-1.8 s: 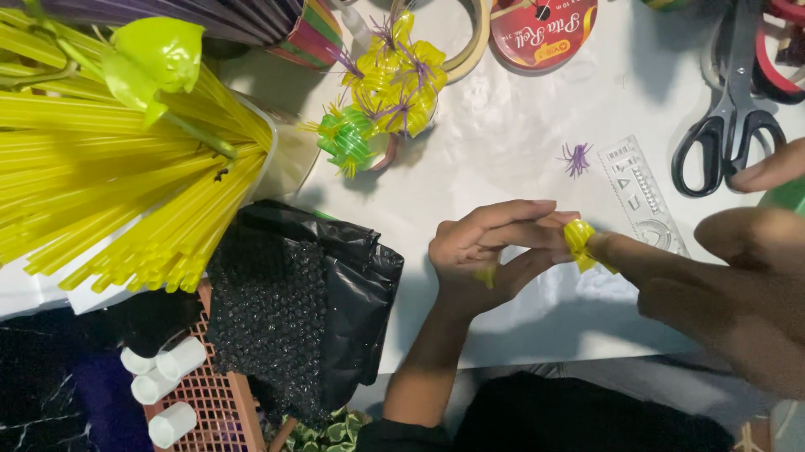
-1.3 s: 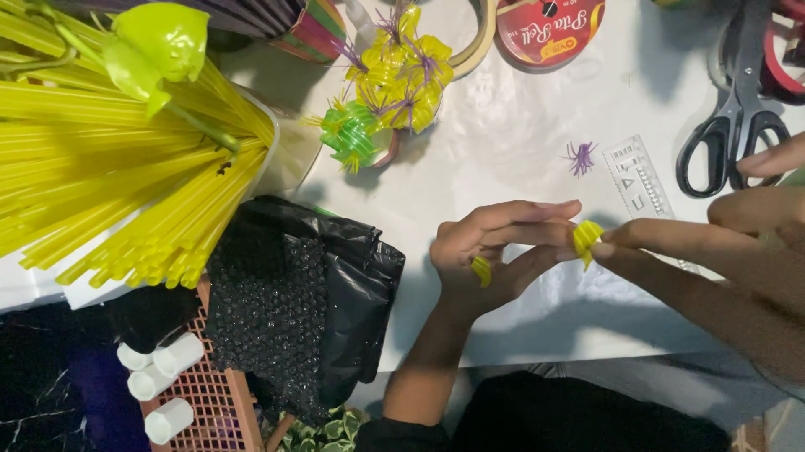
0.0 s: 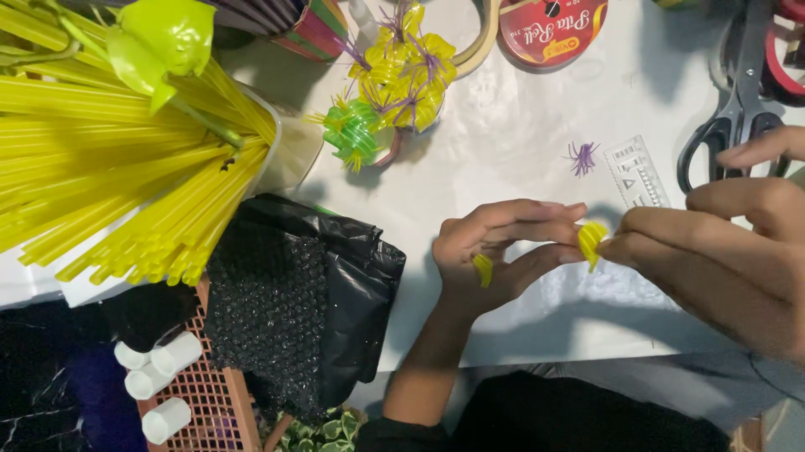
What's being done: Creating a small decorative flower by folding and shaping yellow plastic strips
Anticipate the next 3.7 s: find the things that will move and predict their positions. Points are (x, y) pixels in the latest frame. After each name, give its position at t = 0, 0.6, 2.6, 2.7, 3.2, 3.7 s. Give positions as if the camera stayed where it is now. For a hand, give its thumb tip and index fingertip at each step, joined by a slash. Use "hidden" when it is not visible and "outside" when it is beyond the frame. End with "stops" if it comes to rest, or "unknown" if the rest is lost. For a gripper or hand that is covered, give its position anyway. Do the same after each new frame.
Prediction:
yellow plastic flower on a pin: (591, 240) (607, 270) (611, 257) (610, 253) (605, 249) (602, 245)
left hand: (580, 258)/(553, 210) (586, 279)/(578, 231) (591, 276)/(575, 218) (596, 277)/(580, 214) (593, 271)/(582, 223) (586, 268)/(579, 216)
right hand: (660, 256)/(613, 238) (679, 303)/(649, 284) (763, 164)/(783, 208) (731, 195)/(736, 215) (702, 266)/(614, 251) (658, 269)/(616, 242)

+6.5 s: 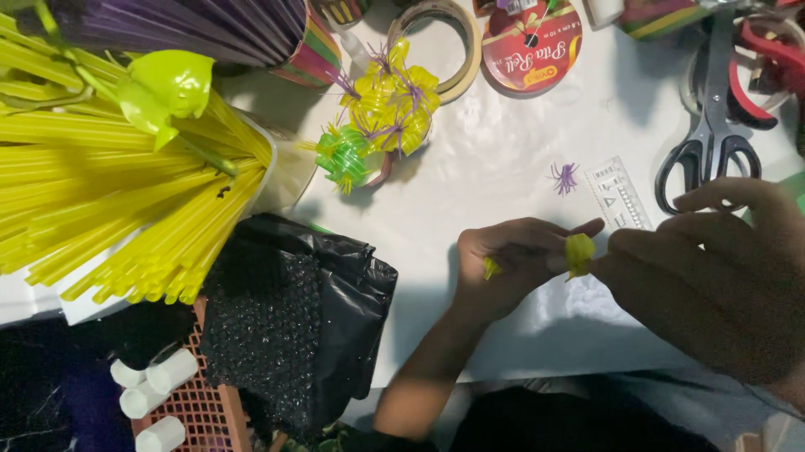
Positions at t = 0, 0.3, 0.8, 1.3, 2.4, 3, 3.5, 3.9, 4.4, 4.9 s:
yellow plastic flower on a pin: (579, 254) (581, 251) (584, 241) (582, 240) (590, 245) (595, 237) (595, 230) stops
folded yellow plastic petal: (491, 267) (491, 268) (498, 267) (503, 266) (511, 261) (510, 260) (511, 257) (511, 257) (513, 257) (525, 263)
left hand: (566, 265)/(565, 249) (565, 262)/(567, 252) (573, 256)/(573, 243) (582, 249)/(580, 245) (570, 245)/(572, 238) (571, 243)/(571, 231) (572, 238)/(576, 227) (571, 240)/(574, 230) (572, 241)/(574, 231) (577, 239)/(583, 231)
right hand: (598, 265)/(606, 266) (612, 261)/(601, 256) (652, 265)/(706, 198) (626, 255)/(634, 239) (627, 269)/(623, 255) (621, 251)/(619, 225) (614, 235)/(633, 191) (610, 243)/(626, 204) (607, 236)/(605, 217) (599, 246)/(598, 225)

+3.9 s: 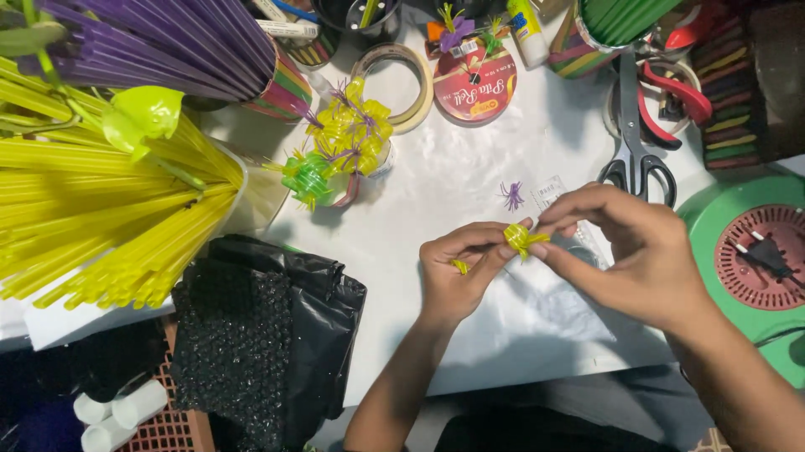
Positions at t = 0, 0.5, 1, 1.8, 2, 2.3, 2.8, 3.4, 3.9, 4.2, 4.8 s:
folded yellow plastic petal: (460, 266) (462, 266) (471, 270) stops
right hand: (538, 247)/(547, 212) (538, 242)/(535, 225) (535, 253)/(533, 234) (535, 250)/(536, 236) (532, 253)/(534, 237) (531, 251)/(533, 238) (526, 249)/(526, 239) (530, 248)/(524, 226) (535, 247)/(535, 227) (534, 249)/(530, 228) (530, 251)/(528, 221)

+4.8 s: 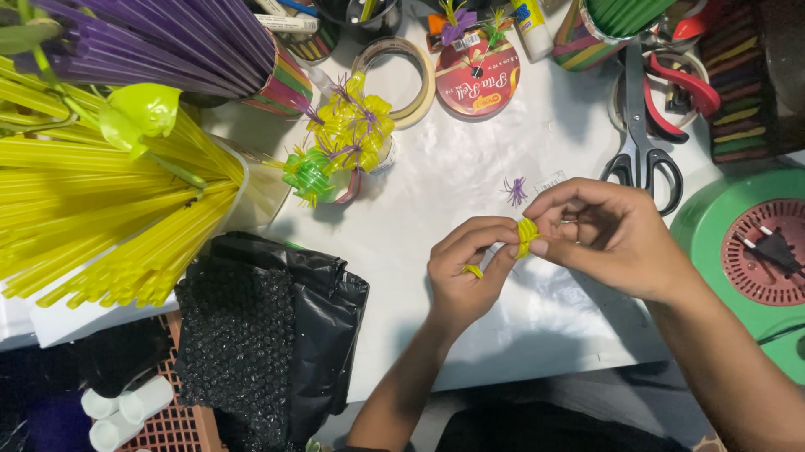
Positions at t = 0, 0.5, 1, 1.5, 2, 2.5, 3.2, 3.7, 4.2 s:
yellow plastic flower on a pin: (527, 234) (527, 234) (521, 232) (523, 226) (522, 233) (526, 234) (536, 239) (534, 240) (528, 255)
folded yellow plastic petal: (473, 269) (470, 268) (471, 267) (526, 276) (599, 288) (570, 302) (578, 263) (579, 258) (606, 230)
left hand: (515, 244)/(517, 239) (510, 240)/(510, 232) (492, 251)/(508, 232) (502, 245)/(508, 230) (502, 238)/(505, 230) (506, 237)/(509, 228) (518, 238)/(517, 234) (515, 243)/(517, 237) (519, 270)/(497, 240)
right hand: (533, 249)/(530, 218) (551, 243)/(564, 205) (477, 276)/(489, 266) (498, 276)/(492, 269) (613, 294)/(632, 278) (577, 292)/(575, 289) (573, 253)/(572, 245) (567, 251)/(560, 236) (597, 236)/(591, 252)

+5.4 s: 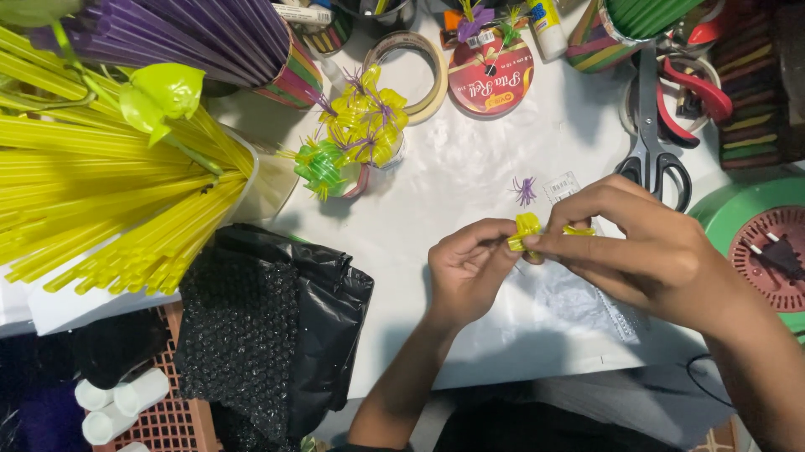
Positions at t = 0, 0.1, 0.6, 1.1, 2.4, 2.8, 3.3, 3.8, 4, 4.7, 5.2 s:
yellow plastic flower on a pin: (525, 234) (527, 234) (531, 245) (547, 257) (546, 263) (545, 263) (547, 260) (545, 260) (544, 257) stops
folded yellow plastic petal: (579, 231) (580, 229) (596, 222) (613, 216) (588, 272) (576, 253) hidden hidden hidden hidden hidden
left hand: (516, 249)/(517, 230) (523, 254)/(519, 231) (525, 250)/(528, 237) (537, 261)/(542, 251) (530, 262)/(536, 251) (534, 263)/(537, 251) (532, 258)/(539, 250) (535, 261)/(537, 250) (528, 260)/(534, 246) (531, 258)/(536, 241) (539, 251)/(537, 237)
right hand: (556, 258)/(530, 240) (556, 256)/(531, 238) (566, 264)/(535, 245) (619, 239)/(581, 205) (585, 280)/(614, 269) (591, 274)/(581, 260) (588, 266)/(576, 256) (567, 265)/(558, 240) (569, 256)/(562, 241) (572, 262)/(565, 255) (574, 235)/(574, 245)

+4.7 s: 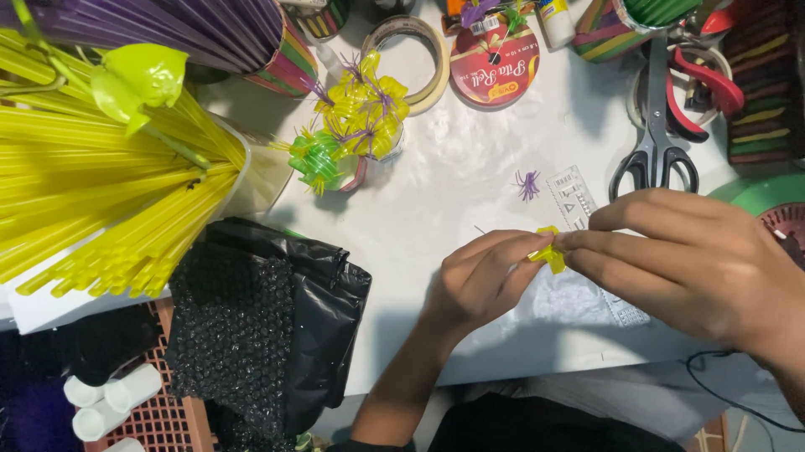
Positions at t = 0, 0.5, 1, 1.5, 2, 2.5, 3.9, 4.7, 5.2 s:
left hand: (536, 256)/(542, 238) (545, 249)/(543, 235) (533, 248)/(542, 233) (537, 246)/(541, 228) (535, 253)/(540, 236) (539, 260)/(542, 240) (533, 250)/(530, 233) (538, 265)/(523, 219) (544, 260)/(527, 197)
right hand: (582, 262)/(575, 254) (582, 233)/(583, 244) (573, 243)/(581, 237) (590, 262)/(562, 239) (599, 257)/(554, 242) (584, 253)/(556, 240) (573, 235)/(552, 228) (585, 276)/(556, 255) (551, 269)/(555, 249)

